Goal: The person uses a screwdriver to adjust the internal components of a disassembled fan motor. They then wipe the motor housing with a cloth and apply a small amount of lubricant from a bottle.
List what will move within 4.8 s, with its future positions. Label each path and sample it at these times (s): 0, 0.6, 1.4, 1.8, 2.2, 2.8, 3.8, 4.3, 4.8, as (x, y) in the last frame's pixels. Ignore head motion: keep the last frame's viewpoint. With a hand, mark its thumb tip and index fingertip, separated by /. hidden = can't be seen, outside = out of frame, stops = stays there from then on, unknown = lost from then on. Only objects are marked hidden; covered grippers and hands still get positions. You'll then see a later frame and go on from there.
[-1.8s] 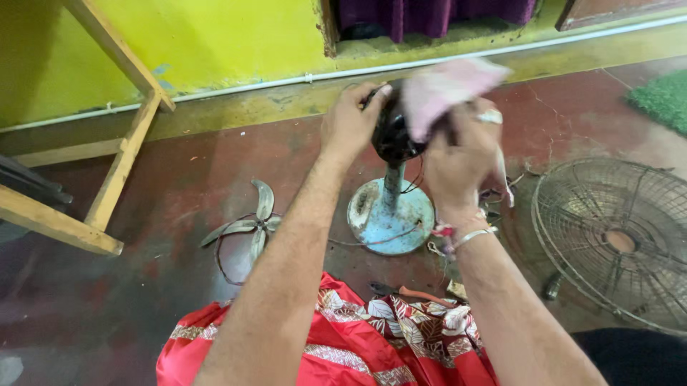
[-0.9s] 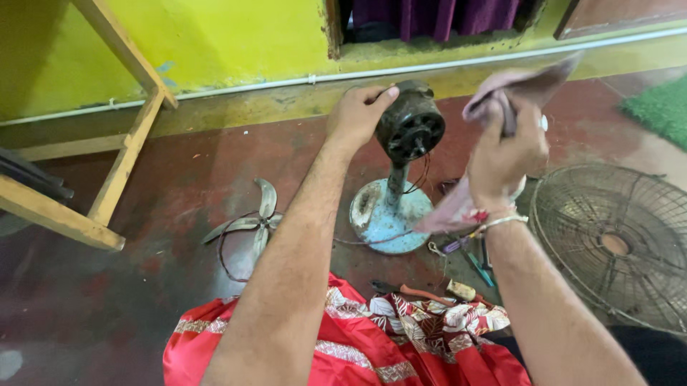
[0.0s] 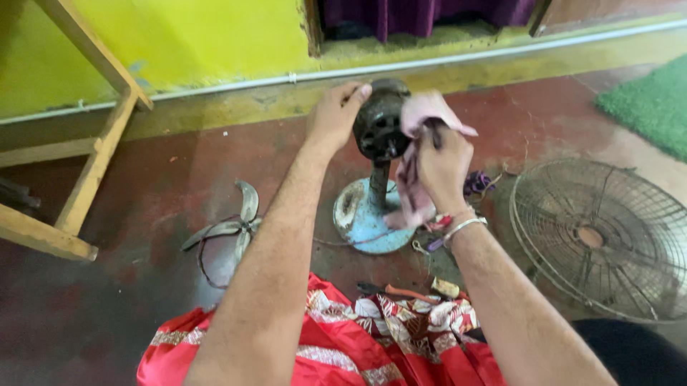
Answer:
pink cloth: (424, 134) (430, 147) (422, 115) (448, 156) (302, 160) (339, 124) (357, 204) (345, 223) (341, 223)
small oil bottle with red nozzle: (447, 288) (447, 288) (447, 288) (447, 288) (447, 288) (447, 288) (447, 288) (447, 288) (434, 264)
left hand: (367, 88)/(366, 89) (363, 87)/(366, 90) (397, 93)/(362, 84) (364, 133)/(345, 130) (266, 130)/(268, 120) (358, 120)/(354, 109) (363, 215)/(369, 206) (393, 262)/(398, 243) (400, 253)/(401, 244)
right hand: (423, 133)/(422, 138) (416, 139)/(408, 140) (419, 130)/(411, 131) (454, 149)/(445, 144) (429, 121)/(431, 112) (395, 117)/(410, 91) (424, 132)/(433, 105) (445, 233)/(446, 231) (432, 265)/(435, 262)

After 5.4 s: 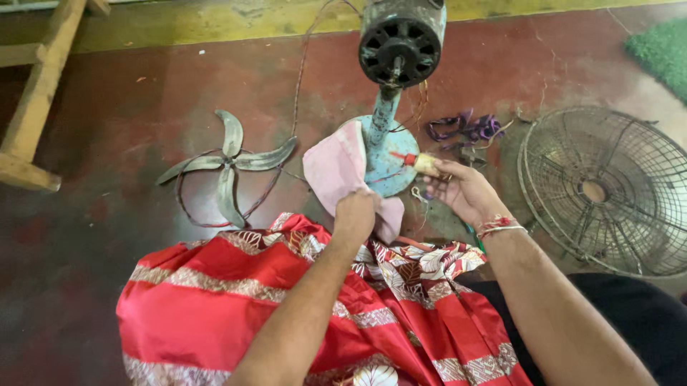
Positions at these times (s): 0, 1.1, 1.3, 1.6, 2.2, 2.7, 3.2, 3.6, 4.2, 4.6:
pink cloth: (338, 172) (328, 112) (332, 123) (333, 139) (336, 154) (364, 122) (332, 112) (340, 113) (391, 145) (335, 133)
small oil bottle with red nozzle: (423, 163) (299, 24) (325, 31) (337, 74) (370, 113) (383, 59) (361, 88) (374, 101) (438, 77) (427, 89)
left hand: (374, 210)/(377, 193) (313, 90)/(332, 75) (307, 82)/(327, 68) (335, 87)/(354, 74) (347, 100)/(367, 88) (350, 98)/(371, 92) (306, 93)/(324, 83) (320, 87)/(342, 81) (383, 105)/(402, 105) (351, 82)/(366, 79)
right hand: (441, 161)/(430, 160) (357, 140)/(357, 105) (372, 144)/(352, 136) (392, 96)/(373, 87) (407, 64)/(399, 74) (409, 42)/(375, 64) (363, 118)/(371, 71) (369, 132)/(377, 87) (410, 111)/(420, 71) (417, 100)/(426, 61)

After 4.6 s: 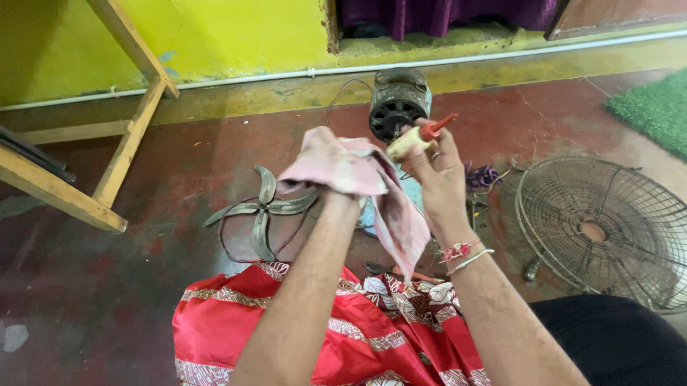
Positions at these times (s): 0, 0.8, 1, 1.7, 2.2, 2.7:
pink cloth: (354, 177) (410, 173) (350, 170) (381, 184) (400, 171) (366, 178)
small oil bottle with red nozzle: (415, 140) (403, 150) (400, 152) (415, 122) (422, 117) (416, 119)
left hand: (366, 140)/(377, 138) (372, 137)/(380, 131) (365, 134)/(375, 125) (379, 148)/(383, 131) (395, 133)/(395, 125) (398, 157)/(397, 145)
right hand: (413, 149)/(418, 124) (418, 144)/(401, 140) (409, 148)/(397, 144) (423, 123)/(408, 112) (426, 130)/(402, 120) (423, 127)/(401, 114)

